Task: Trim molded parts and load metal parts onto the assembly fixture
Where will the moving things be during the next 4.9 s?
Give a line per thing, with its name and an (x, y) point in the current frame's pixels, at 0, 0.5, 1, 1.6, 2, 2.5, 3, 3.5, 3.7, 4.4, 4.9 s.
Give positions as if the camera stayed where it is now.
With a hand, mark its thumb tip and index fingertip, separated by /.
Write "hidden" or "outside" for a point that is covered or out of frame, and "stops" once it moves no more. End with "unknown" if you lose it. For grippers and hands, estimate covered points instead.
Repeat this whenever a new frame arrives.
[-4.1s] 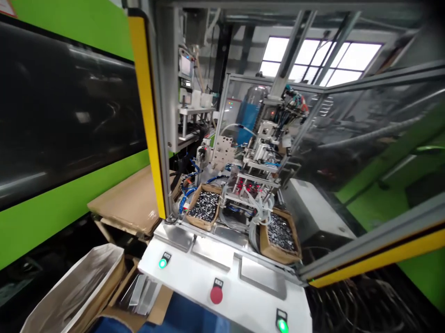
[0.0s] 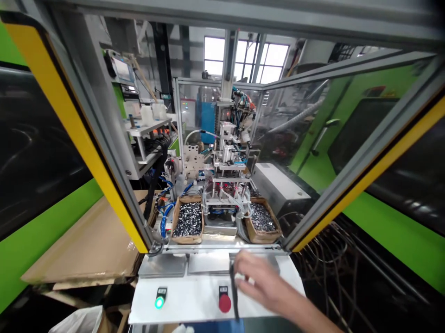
long thin dark molded strip: (234, 289) (210, 323) outside outside outside outside outside outside outside outside outside

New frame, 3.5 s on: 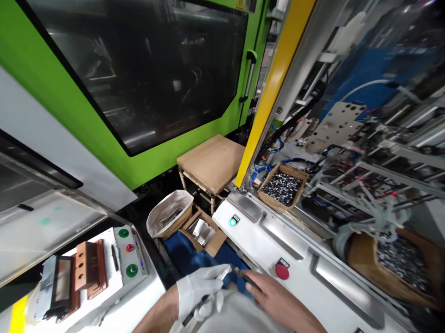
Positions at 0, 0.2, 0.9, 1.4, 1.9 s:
long thin dark molded strip: (203, 301) (204, 302) (221, 283) (223, 290) (217, 295)
long thin dark molded strip: (249, 280) (252, 284) (251, 291) (247, 302) (243, 300)
left hand: (224, 281)/(233, 271) (226, 284)/(234, 275) (234, 285)/(240, 282) (232, 291)/(238, 288) (227, 295)/(234, 291)
right hand: (246, 283)/(237, 273) (247, 285)/(237, 276) (246, 289)/(247, 301) (246, 293)/(242, 307) (243, 291)/(239, 303)

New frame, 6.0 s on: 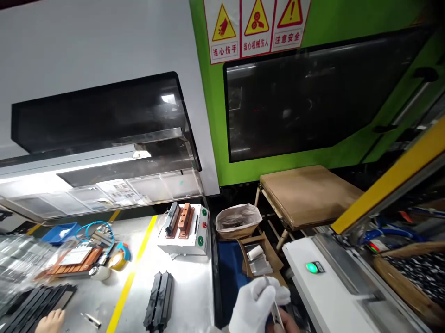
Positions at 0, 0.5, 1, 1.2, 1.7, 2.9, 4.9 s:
long thin dark molded strip: (271, 298) (229, 240) (198, 216) (188, 214) (169, 211) (171, 213) hidden
left hand: (274, 286)/(276, 283) (231, 237)/(236, 237) (196, 210)/(202, 213) (174, 215)/(175, 216) (172, 216)/(172, 210) (172, 220)/(172, 213) unknown

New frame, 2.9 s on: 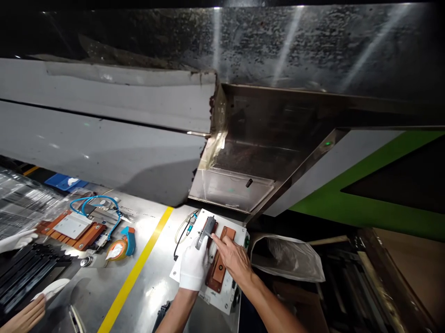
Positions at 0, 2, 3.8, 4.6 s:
long thin dark molded strip: (204, 234) hidden (201, 243) (201, 243)
long thin dark molded strip: hidden hidden (259, 315) (246, 315)
right hand: (221, 247)/(213, 234) (212, 274)/(201, 260) (246, 291)/(245, 289) (240, 292)/(236, 275)

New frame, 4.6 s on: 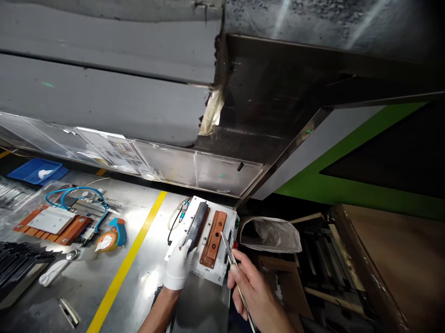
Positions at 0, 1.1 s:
long thin dark molded strip: (238, 280) (202, 244)
right hand: (232, 262)/(228, 250) (203, 245)/(198, 239)

